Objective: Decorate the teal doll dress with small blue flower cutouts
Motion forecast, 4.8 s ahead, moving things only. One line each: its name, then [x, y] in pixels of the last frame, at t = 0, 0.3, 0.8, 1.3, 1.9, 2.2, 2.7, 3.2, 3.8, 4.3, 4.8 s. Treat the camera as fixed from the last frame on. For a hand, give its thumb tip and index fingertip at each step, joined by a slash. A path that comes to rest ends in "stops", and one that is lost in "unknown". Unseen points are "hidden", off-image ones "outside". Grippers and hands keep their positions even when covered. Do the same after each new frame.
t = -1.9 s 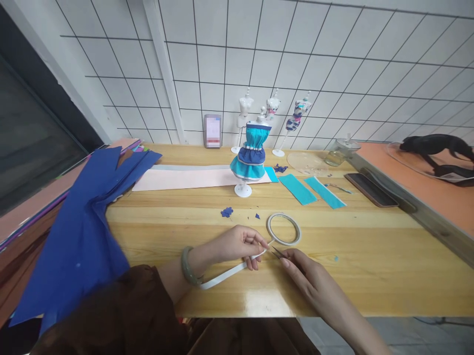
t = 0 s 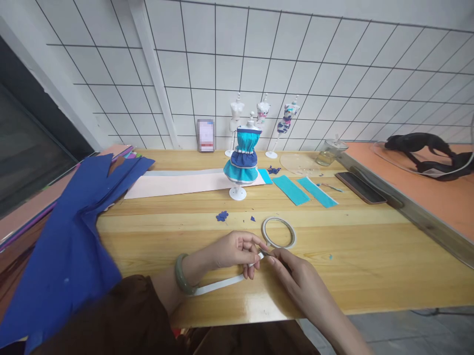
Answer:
yellow and black thread snips: [270, 254] [272, 256] [282, 250] [317, 231] [329, 244] stops
left hand: [263, 262]/[270, 255] [264, 263]/[269, 255] [263, 260]/[265, 239] [252, 233]/[250, 222] [249, 232]/[253, 222] [251, 231]/[253, 218] [243, 191]/[245, 190] [246, 183]/[245, 185] [239, 182]/[242, 183] [242, 183]/[245, 182] [242, 181]/[247, 181]
right hand: [271, 257]/[267, 268] [271, 259]/[265, 263] [284, 256]/[280, 254] [318, 238]/[319, 232] [251, 221]/[249, 226] [254, 224]/[254, 230] [262, 222]/[258, 224] [260, 212]/[255, 210] [248, 184]/[246, 186] [246, 183]/[244, 184] [247, 181]/[245, 182]

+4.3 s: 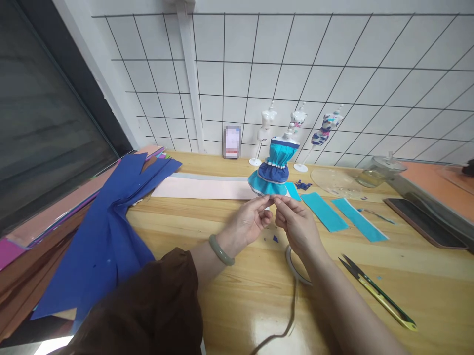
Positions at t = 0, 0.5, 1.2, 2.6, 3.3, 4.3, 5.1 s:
left hand: [269, 197]/[273, 197] [270, 195]/[276, 196] [268, 195]/[272, 196] [272, 197]/[273, 199] [272, 198]/[270, 199] [269, 198]/[271, 199] [261, 190]/[261, 192]
right hand: [275, 199]/[272, 199] [277, 197]/[273, 198] [278, 197]/[272, 200] [275, 198]/[278, 210] [282, 203]/[275, 203] [280, 201]/[272, 196] [267, 227]/[267, 230]

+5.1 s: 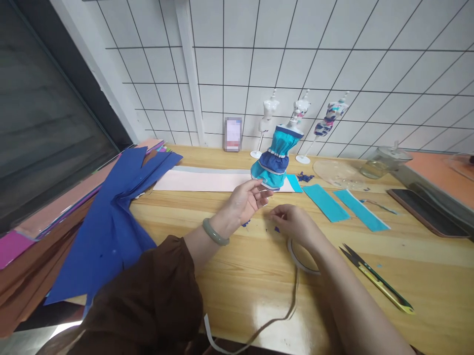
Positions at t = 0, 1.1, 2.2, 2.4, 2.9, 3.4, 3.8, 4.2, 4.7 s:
small blue flower cutout: hidden [263, 216] [272, 187] [271, 187] [271, 188] [271, 188] [271, 189] [271, 186] [268, 189]
left hand: [262, 181]/[263, 183] [263, 183]/[267, 184] [265, 186]/[271, 184] [265, 186]/[271, 183] [266, 187]/[272, 185] [266, 187]/[271, 186] [267, 188]/[274, 185] [264, 187]/[273, 184] [262, 189]/[271, 187]
right hand: [268, 218]/[268, 220] [266, 212]/[267, 218] [278, 190]/[279, 186] [275, 189]/[280, 180] [275, 189]/[276, 186] [275, 188]/[276, 186] [274, 187]/[276, 185] [285, 185]/[287, 182] [293, 186]/[292, 186]

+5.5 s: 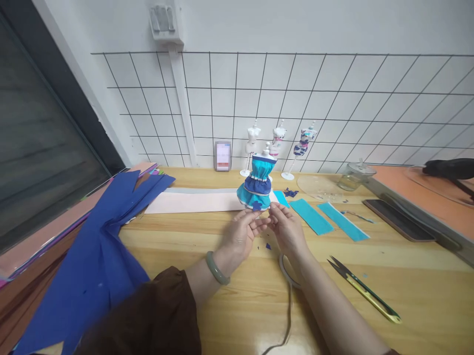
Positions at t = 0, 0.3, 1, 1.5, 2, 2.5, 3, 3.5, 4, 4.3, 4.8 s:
white tape roll with trailing strip: [298, 269] [298, 269] [298, 269] [298, 269] [298, 269] [298, 269] [298, 269] [297, 268] [298, 260] [298, 254] [298, 254]
small blue flower cutout: [257, 206] [256, 206] [257, 206] [246, 203] [245, 200] stops
left hand: [260, 212]/[262, 209] [263, 214]/[263, 210] [265, 215]/[267, 212] [265, 214]/[268, 214] [259, 209]/[259, 214] [254, 209]/[251, 214] [241, 210]/[241, 207] [236, 214]/[234, 212] [307, 315]/[287, 302] [281, 305]/[278, 308] [296, 293]/[293, 291]
right hand: [273, 205]/[272, 208] [271, 205]/[271, 206] [271, 148]/[270, 145] [261, 145]/[265, 154] [264, 146]/[269, 152] [266, 146]/[267, 146] [278, 217]/[275, 218] [294, 276]/[290, 280] [300, 280]/[294, 277] [299, 271]/[292, 266] [307, 291]/[295, 285]

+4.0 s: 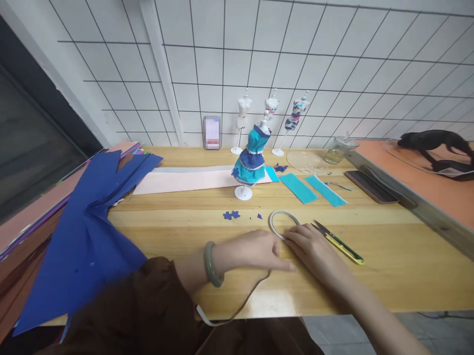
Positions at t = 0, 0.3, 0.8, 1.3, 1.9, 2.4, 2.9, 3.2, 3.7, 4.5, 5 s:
yellow and black thread snips: [338, 243] [338, 243] [338, 243] [338, 243] [338, 243] [338, 243] [330, 232] [329, 236] [296, 246] stops
left hand: [293, 266]/[275, 258] [270, 262]/[267, 264] [283, 251]/[280, 250] [283, 249]/[280, 253] [283, 249]/[285, 241] [279, 253]/[283, 249] [282, 252]/[287, 244] [284, 251]/[288, 240] stops
right hand: [287, 241]/[282, 239] [286, 234]/[280, 231] [292, 249]/[283, 244] [290, 250]/[284, 248] [290, 249]/[284, 248] [291, 248]/[284, 247] [320, 244]/[316, 232] [340, 252]/[330, 239] [303, 257]/[293, 246] [297, 253]/[285, 246] [296, 256]/[292, 235]

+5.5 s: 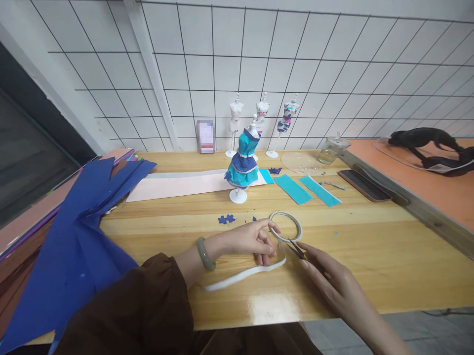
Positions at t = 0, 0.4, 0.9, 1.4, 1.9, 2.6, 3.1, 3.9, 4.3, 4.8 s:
yellow and black thread snips: [298, 251] [319, 241] [339, 253] stops
left hand: [281, 254]/[281, 237] [279, 245]/[279, 232] [277, 239]/[280, 227] [258, 212]/[258, 208] [247, 196]/[244, 192] [244, 186]/[244, 191] [241, 185]/[240, 191] [243, 187]/[242, 191] stops
right hand: [306, 265]/[297, 247] [319, 247]/[317, 238] [281, 227]/[276, 234] [280, 231]/[278, 236] [263, 206]/[262, 207] [250, 189]/[249, 195] [250, 188]/[246, 190] [248, 186]/[246, 190] stops

